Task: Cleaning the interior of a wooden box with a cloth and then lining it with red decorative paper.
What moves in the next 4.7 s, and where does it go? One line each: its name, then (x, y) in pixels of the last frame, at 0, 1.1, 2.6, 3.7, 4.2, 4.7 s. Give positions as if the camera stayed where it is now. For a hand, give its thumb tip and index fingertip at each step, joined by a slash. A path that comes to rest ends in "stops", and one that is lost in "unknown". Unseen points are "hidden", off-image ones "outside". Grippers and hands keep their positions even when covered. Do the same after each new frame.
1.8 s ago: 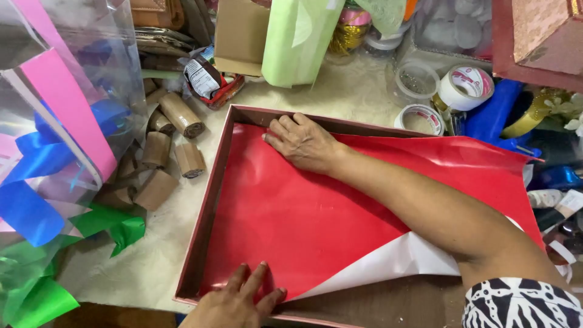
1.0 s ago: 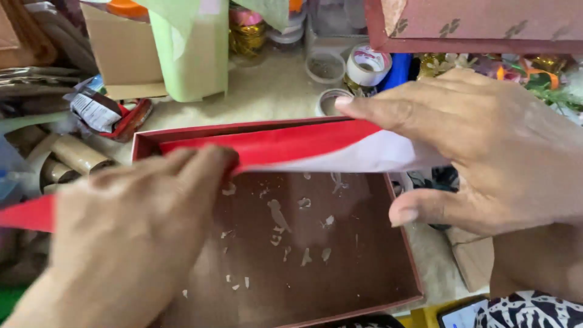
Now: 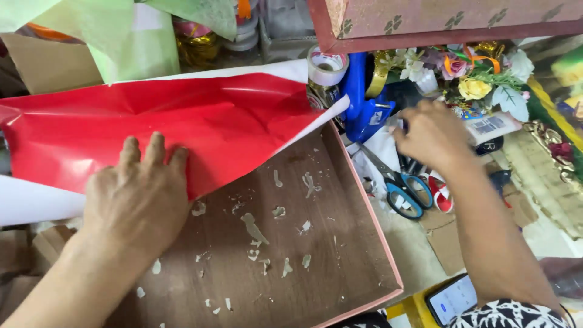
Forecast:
red paper sheet with white back: (169, 132) (139, 130) (136, 131) (182, 168) (183, 170) (105, 83)
white cloth: (378, 159) (252, 185) (202, 253) (303, 223) (296, 221) (247, 168)
left hand: (183, 171)/(177, 154) (193, 135)/(147, 113) (182, 166)/(179, 119) (200, 134)/(186, 119) (148, 93)/(158, 98) (34, 11)/(68, 12)
right hand: (391, 130)/(400, 121) (274, 160)/(245, 147) (198, 237)/(175, 259) (304, 197)/(301, 197) (307, 193)/(306, 189) (243, 152)/(223, 138)

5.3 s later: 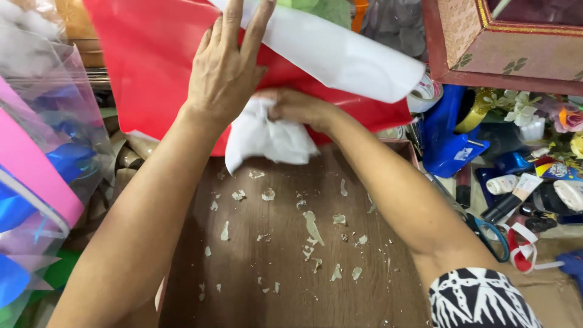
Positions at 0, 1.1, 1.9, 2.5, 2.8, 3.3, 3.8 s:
red paper sheet with white back: (269, 64) (348, 87) stops
wooden box with pink rim: (301, 237) (301, 234) (287, 221) (289, 211) (285, 206) (274, 192) (276, 195)
white cloth: (264, 138) (368, 141) (261, 112) (338, 275) (345, 186) (375, 199) (370, 142)
left hand: (258, 70)/(268, 0) (183, 220)/(181, 223) (204, 171)/(210, 113) (199, 144)/(212, 106) (198, 132)/(210, 99) (190, 118)/(199, 87) (186, 114)/(188, 71)
right hand: (274, 120)/(245, 102) (383, 132)/(366, 124) (216, 132)/(210, 98) (360, 298)/(340, 315) (365, 181)/(333, 183) (410, 203)/(378, 204) (393, 164)/(377, 156)

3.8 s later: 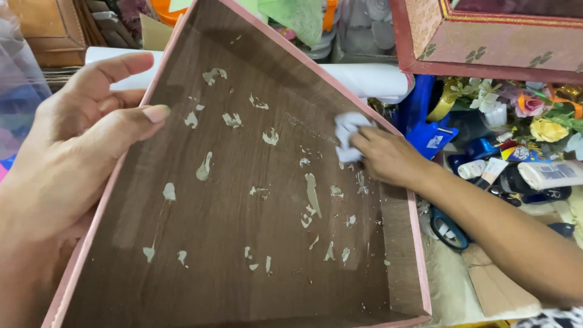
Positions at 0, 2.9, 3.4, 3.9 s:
wooden box with pink rim: (255, 187) hidden hidden (243, 162)
white cloth: (350, 135) (376, 204) (406, 174) (389, 243)
right hand: (373, 155)/(357, 148) (397, 233)/(377, 228) (413, 195)/(397, 182) (402, 265)/(394, 266)

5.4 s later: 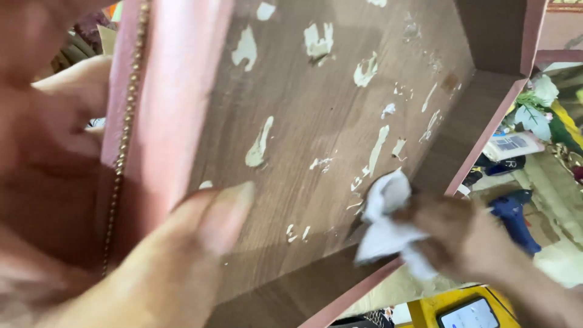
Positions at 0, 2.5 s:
wooden box with pink rim: (310, 141) (314, 157)
left hand: (235, 131)/(196, 95) (226, 234)/(219, 242)
right hand: (444, 219)/(426, 209) (400, 239)/(391, 232)

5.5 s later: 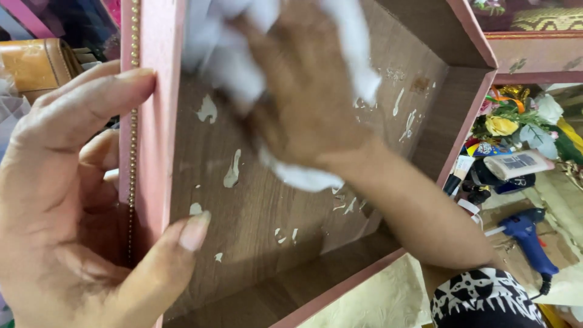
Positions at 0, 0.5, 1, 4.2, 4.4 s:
wooden box with pink rim: hidden hidden (287, 149) (232, 146) (271, 163)
white cloth: (273, 77) (429, 92) (387, 209) (449, 249) (469, 249)
right hand: (246, 109)/(238, 36) (422, 94)/(440, 66) (399, 223)/(388, 215) (418, 211)/(454, 224) (440, 211)/(469, 219)

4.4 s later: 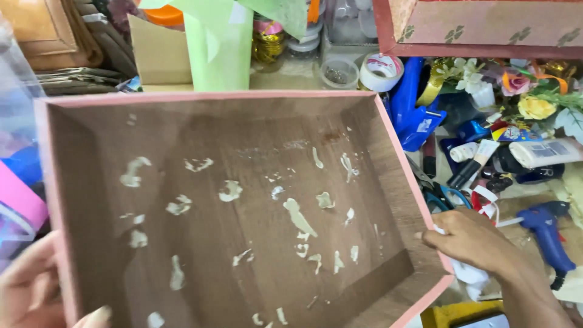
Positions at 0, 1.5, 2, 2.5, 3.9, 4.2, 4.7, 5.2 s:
red paper sheet with white back: hidden (222, 133) (222, 133) (222, 133) (247, 106) (237, 89) (267, 111) (333, 222)
wooden box with pink rim: (246, 214) (289, 256) (277, 231) (268, 227) (278, 219) stops
white cloth: (467, 272) outside (434, 308) (443, 221) (404, 86) (417, 129) (383, 137) (383, 137)
left hand: (114, 300)/(99, 223) (126, 317)/(128, 267) (142, 250)/(140, 210) (151, 244)/(144, 203) (184, 130)/(179, 111) (170, 90)/(155, 98) (110, 102)/(95, 128) (157, 184)/(164, 146)
right hand: (425, 235)/(455, 237) (458, 246)/(449, 252) (414, 237)/(415, 246) (444, 180)/(442, 187) (422, 86)/(432, 90) (431, 116)/(441, 115) (432, 127)/(465, 66) (491, 120)/(487, 117)

